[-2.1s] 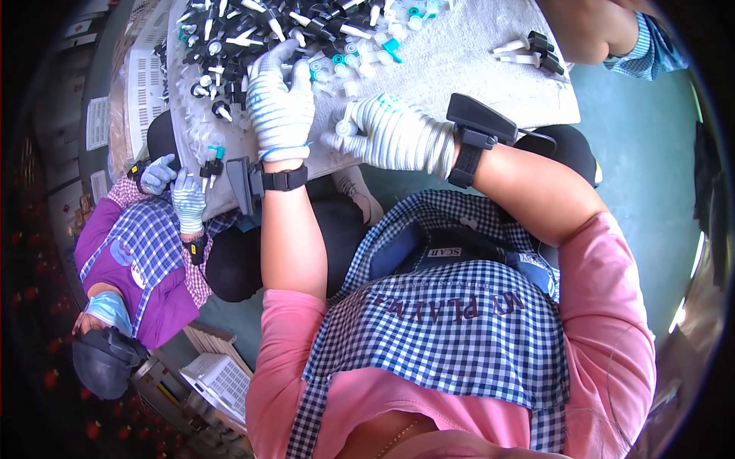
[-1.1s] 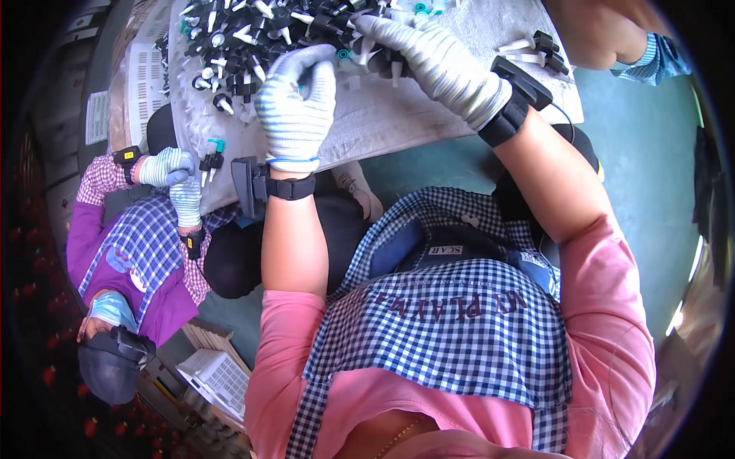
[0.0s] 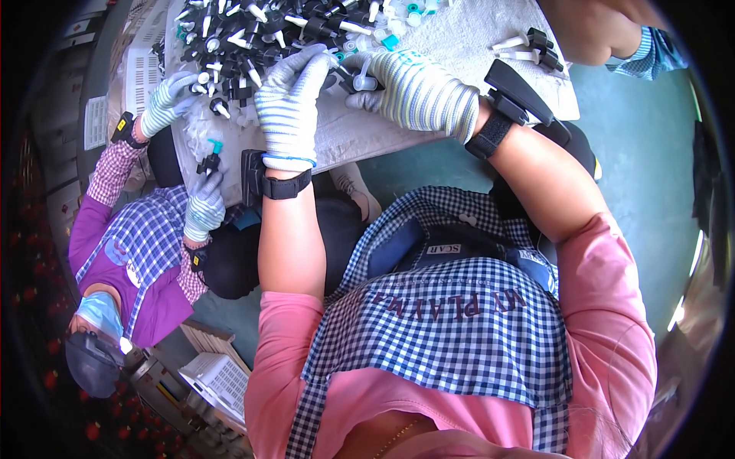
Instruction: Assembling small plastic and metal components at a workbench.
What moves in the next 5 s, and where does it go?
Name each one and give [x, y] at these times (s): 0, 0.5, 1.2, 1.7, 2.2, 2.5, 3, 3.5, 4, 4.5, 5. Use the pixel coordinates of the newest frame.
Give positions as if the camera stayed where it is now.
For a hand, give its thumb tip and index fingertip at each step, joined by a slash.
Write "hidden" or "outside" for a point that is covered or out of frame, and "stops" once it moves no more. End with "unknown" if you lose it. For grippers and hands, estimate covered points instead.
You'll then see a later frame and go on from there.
black pump with white stem: [348, 81] [340, 101] hidden hidden [345, 105] [353, 84] hidden hidden hidden [415, 32] hidden
black pump with white stem: hidden hidden hidden hidden hidden [321, 28] [362, 46] [374, 68] [370, 70] [421, 45] hidden
black pump with white stem: hidden hidden hidden hidden hidden hidden hidden hidden hidden [315, 49] [361, 47]
left hand: [320, 60]/[321, 50] [285, 54]/[309, 43] [387, 79]/[370, 64] [371, 63]/[362, 74] [297, 30]/[285, 8] [321, 38]/[321, 11] [363, 53]/[365, 30] [377, 70]/[378, 55] [375, 72]/[374, 57] [299, 57]/[296, 35] [333, 57]/[337, 43]
right hand: [352, 99]/[345, 67] [353, 113]/[326, 85] [363, 133]/[347, 113] [360, 132]/[347, 119] [339, 132]/[341, 106] [347, 111]/[364, 97] [354, 140]/[357, 122] [362, 141]/[358, 121] [355, 138]/[352, 123] [409, 51]/[410, 24] [353, 68]/[348, 33]

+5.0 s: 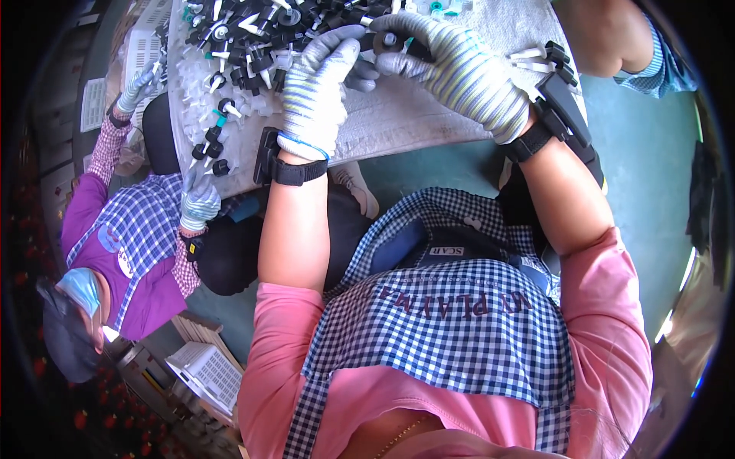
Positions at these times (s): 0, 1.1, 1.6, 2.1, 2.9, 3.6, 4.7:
black pump with white stem: [389, 42] [388, 57] [380, 48] [371, 63] [355, 114] hidden [434, 62]
left hand: [358, 50]/[362, 36] [363, 63]/[360, 46] [357, 61]/[354, 41] [328, 41]/[364, 30] [327, 63]/[345, 47] [399, 96]/[398, 62] [355, 49]/[339, 28]
right hand: [380, 63]/[377, 27] [375, 84]/[375, 49] [372, 77]/[373, 47] [367, 90]/[369, 59] [355, 131]/[348, 99] [379, 141]/[374, 122] [427, 61]/[423, 42]

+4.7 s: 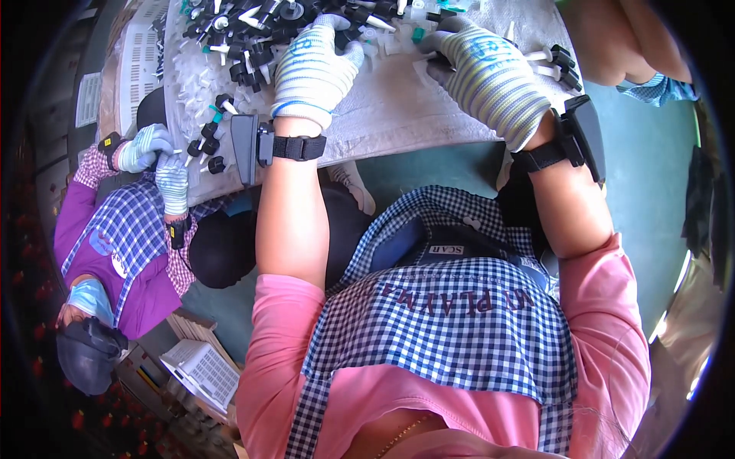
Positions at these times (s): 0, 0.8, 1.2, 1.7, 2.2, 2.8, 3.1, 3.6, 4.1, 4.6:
black pump with white stem: [345, 37] [391, 66] [387, 69] [392, 79] [390, 81] [358, 118] [366, 104] [382, 77] [400, 47] [448, 75]
left hand: [356, 44]/[340, 23] [355, 76]/[348, 52] [341, 83]/[349, 57] [353, 74]/[360, 55] [358, 72]/[351, 57] [347, 69]/[352, 41] [384, 108]/[399, 62] [400, 90]/[402, 57] [333, 21]/[341, 8] [430, 70]/[442, 39]
right hand: [430, 60]/[427, 40] [383, 47]/[377, 51] [370, 95]/[376, 65] [376, 99]/[390, 73] [374, 103]/[388, 72] [357, 137]/[352, 103] [370, 147]/[362, 119] [375, 147]/[367, 120] [394, 71]/[392, 52] [479, 16]/[505, 27]

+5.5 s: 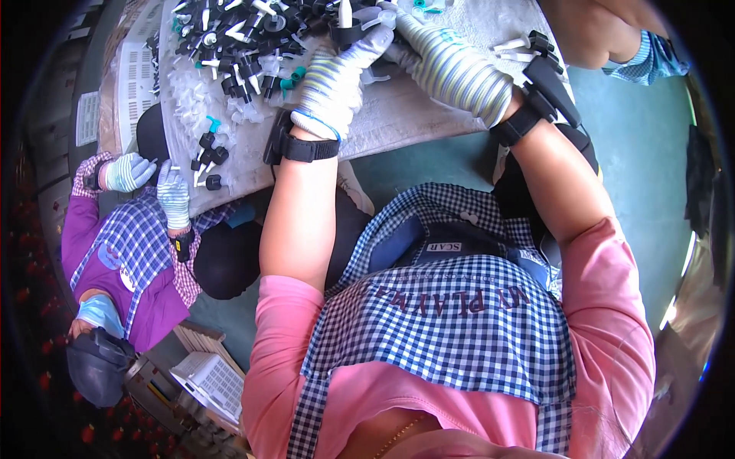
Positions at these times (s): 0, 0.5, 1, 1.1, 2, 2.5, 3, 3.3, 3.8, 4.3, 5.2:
black pump with white stem: [346, 32] [367, 45] [300, 61] [261, 99] hidden hidden hidden hidden hidden hidden hidden
black pump with white stem: hidden hidden hidden hidden hidden hidden hidden hidden hidden [368, 48] [383, 53]
left hand: [386, 44]/[381, 22] [394, 48]/[381, 31] [278, 79]/[268, 65] [236, 140]/[220, 130] [282, 345]/[275, 336] [287, 328]/[278, 323] [301, 153]/[267, 117] [303, 69]/[296, 27] [288, 35]/[282, 24] [349, 60]/[340, 42] [344, 67]/[344, 45]
right hand: [391, 41]/[387, 26] [384, 64]/[382, 15] [436, 86]/[418, 57] [434, 99]/[419, 72] [414, 69]/[402, 55] [407, 68]/[392, 56] [391, 40]/[377, 27] [382, 57]/[362, 41] [370, 90]/[356, 76] [365, 67]/[360, 15] [375, 70]/[372, 32]

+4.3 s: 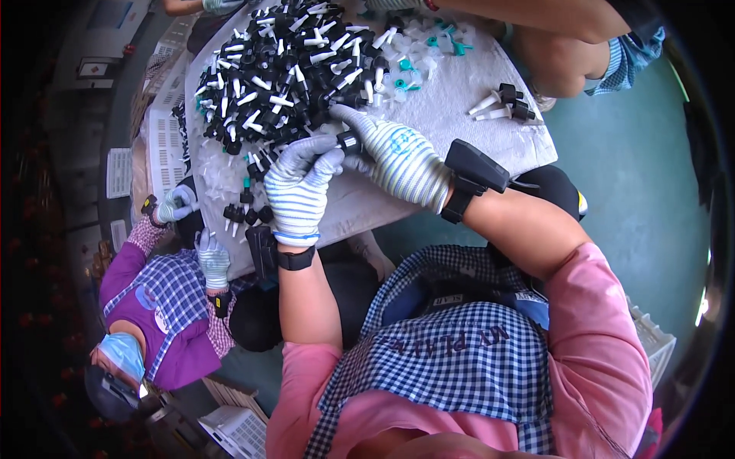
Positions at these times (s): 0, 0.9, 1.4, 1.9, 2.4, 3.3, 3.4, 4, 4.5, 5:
black pump with white stem: [349, 141] [364, 142] [358, 139] [349, 140] [345, 136] hidden hidden hidden [415, 121] [414, 115]
left hand: [335, 153]/[326, 138] [337, 156]/[335, 136] [335, 148]/[333, 134] [305, 132]/[325, 122] [301, 131]/[329, 111] [402, 172]/[398, 146] [401, 168]/[391, 156] [393, 160]/[390, 159] [292, 159]/[282, 145] [330, 160]/[307, 137]
right hand: [349, 157]/[338, 112] [359, 158]/[354, 124] [358, 153]/[353, 124] [347, 158]/[348, 134] [335, 155]/[340, 132] [375, 214]/[371, 193] [372, 216]/[367, 194] [374, 216]/[371, 201] [404, 130]/[415, 117] [378, 139]/[379, 110]

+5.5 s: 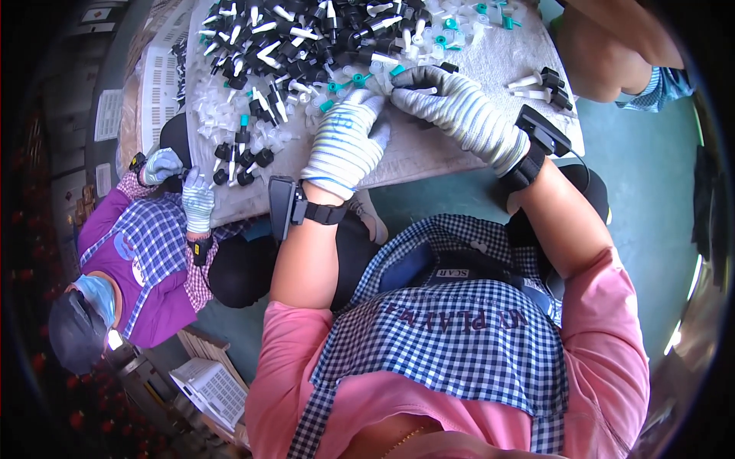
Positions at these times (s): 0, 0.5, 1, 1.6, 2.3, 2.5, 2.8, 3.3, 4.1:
black pump with white stem: [353, 93] [390, 88] [389, 91] hidden hidden hidden [407, 98] [432, 80] hidden
black pump with white stem: hidden hidden hidden hidden hidden hidden hidden [356, 65] [407, 82]
left hand: [382, 122]/[379, 97] [352, 86]/[353, 78] [359, 87]/[361, 79] [379, 96]/[373, 81] [418, 101]/[397, 109] [387, 99]/[386, 103] [351, 61]/[345, 43] [348, 70]/[345, 48] [368, 101]/[363, 77]
right hand: [398, 95]/[396, 89] [396, 102]/[387, 82] [398, 101]/[387, 78] [373, 151]/[360, 117] [389, 161]/[381, 147] [378, 160]/[361, 139] [408, 105]/[398, 82] [428, 81]/[416, 59] [402, 96]/[408, 70]

